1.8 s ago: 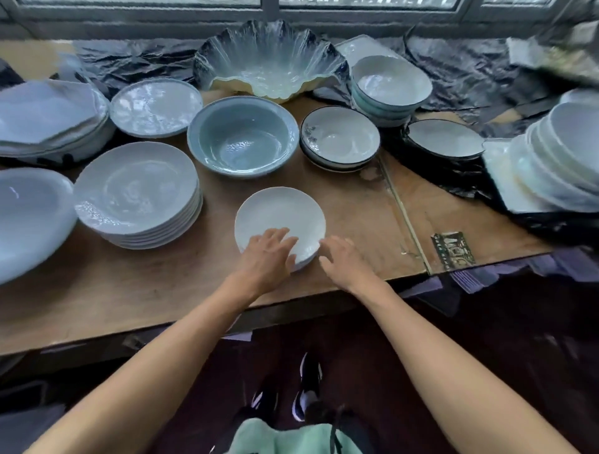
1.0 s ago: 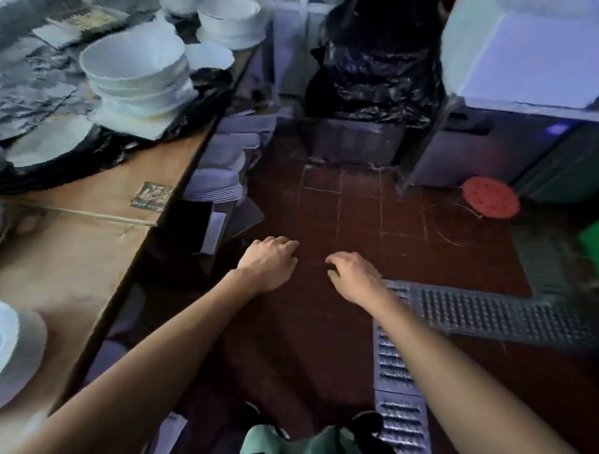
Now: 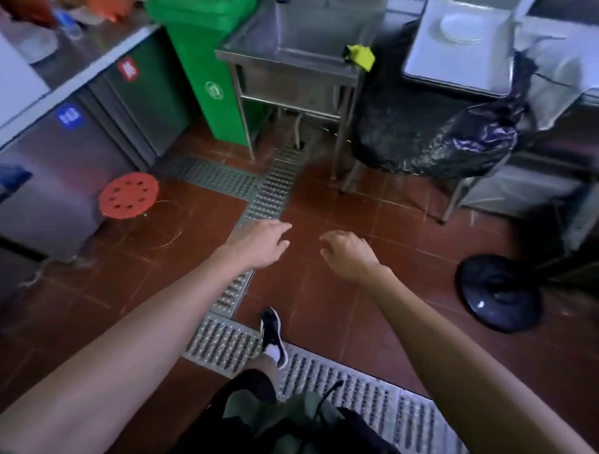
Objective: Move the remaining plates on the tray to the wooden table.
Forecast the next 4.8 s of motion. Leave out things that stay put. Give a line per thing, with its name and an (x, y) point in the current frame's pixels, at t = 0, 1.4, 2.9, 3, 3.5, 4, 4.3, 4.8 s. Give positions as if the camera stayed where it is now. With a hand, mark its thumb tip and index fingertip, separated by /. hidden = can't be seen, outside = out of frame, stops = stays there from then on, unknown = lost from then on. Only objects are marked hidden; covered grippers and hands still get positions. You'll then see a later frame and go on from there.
small stack of white plates: (462, 28) (462, 28) (462, 28) (462, 28) (466, 26) (467, 26) (472, 25) (495, 28)
left hand: (288, 240)/(291, 222) (404, 70)/(405, 68) (451, 30)/(445, 21) (451, 31)/(445, 22) (451, 27)/(450, 16) (453, 28)/(450, 19) (460, 27)/(459, 20) (483, 27)/(485, 21)
right hand: (325, 248)/(321, 237) (429, 77)/(426, 78) (475, 32)/(481, 29) (475, 32)/(481, 29) (477, 30)/(484, 25) (478, 28)/(481, 26) (483, 24)/(483, 26) (502, 34)/(508, 30)

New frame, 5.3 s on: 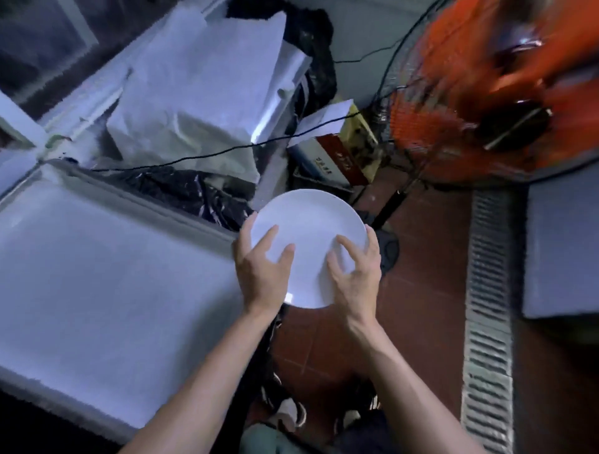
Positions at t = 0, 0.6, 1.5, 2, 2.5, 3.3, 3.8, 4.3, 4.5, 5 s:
small stack of white plates: (309, 248) (588, 341) outside outside outside outside hidden outside outside outside
left hand: (290, 248)/(276, 232) (569, 327)/(574, 296) outside outside outside outside unknown
right hand: (330, 254)/(334, 239) outside outside outside outside unknown

